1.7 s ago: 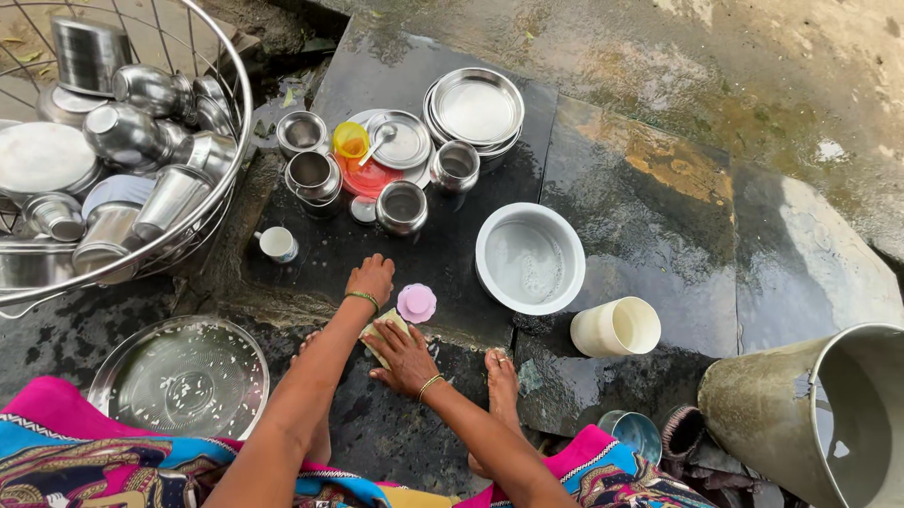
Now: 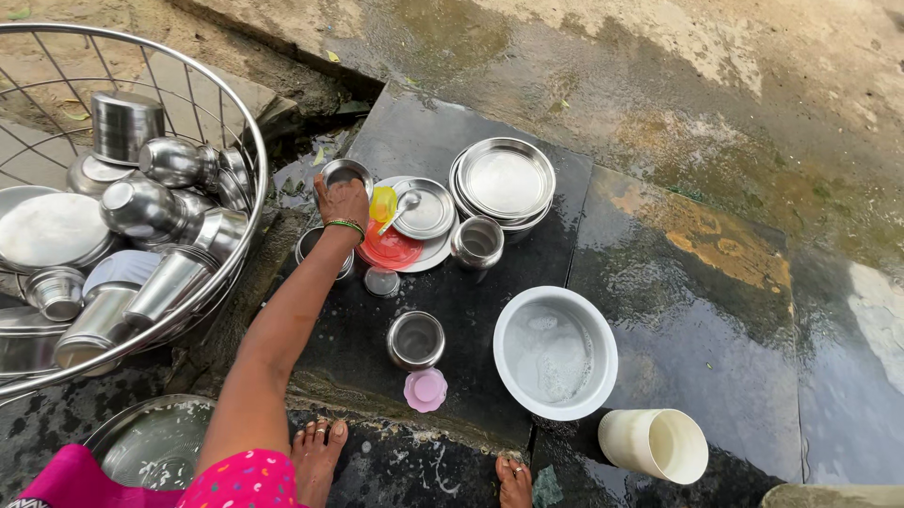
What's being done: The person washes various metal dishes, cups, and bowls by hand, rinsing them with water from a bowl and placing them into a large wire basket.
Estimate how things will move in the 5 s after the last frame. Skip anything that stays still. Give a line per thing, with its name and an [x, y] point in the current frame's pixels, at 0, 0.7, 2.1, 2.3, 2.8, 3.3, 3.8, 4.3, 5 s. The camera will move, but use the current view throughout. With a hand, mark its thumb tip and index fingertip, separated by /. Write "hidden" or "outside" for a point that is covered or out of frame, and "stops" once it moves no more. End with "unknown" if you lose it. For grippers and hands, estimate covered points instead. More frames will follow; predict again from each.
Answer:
round steel pot: [477, 243] [477, 243] [477, 243] [477, 243] [460, 301] [478, 356] [494, 398] [485, 367] [486, 356]
small steel pot: [343, 181] [417, 275] [419, 294] stops
wide aluminium bowl: [555, 353] [555, 353] [568, 337] [585, 332] [595, 336] stops
yellow-green sponge: hidden outside hidden hidden outside [551, 411] [491, 360] [529, 369] [523, 375]
left hand: [351, 197]/[355, 202] [455, 287]/[455, 254] [551, 393]/[528, 344] [570, 385]/[544, 337] [469, 332]/[458, 314] [454, 347]/[467, 350] [471, 367]/[486, 388] [460, 336]/[470, 351] [456, 331]/[472, 337]
right hand: outside/[638, 494] outside outside outside outside [559, 409]/[559, 396] [508, 354]/[501, 344] [534, 368]/[515, 343] [539, 370]/[533, 337]

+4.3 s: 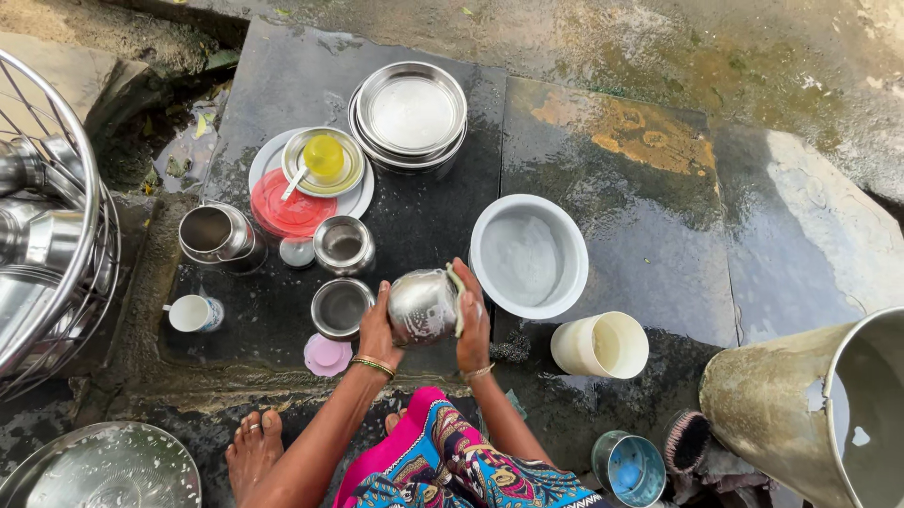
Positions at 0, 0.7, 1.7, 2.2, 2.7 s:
round steel pot: [422, 306] [421, 293] [421, 272] [437, 240] [427, 290]
yellow-green sponge: [458, 298] [445, 303] [455, 258] [443, 225] hidden
left hand: [391, 280]/[407, 293] [383, 275]/[403, 278] [374, 257]/[414, 256] [382, 192]/[451, 198] [401, 231]/[428, 257]
right hand: [461, 296]/[442, 276] [459, 296]/[453, 264] [420, 282]/[412, 264] [425, 258]/[427, 225] [417, 249]/[420, 238]

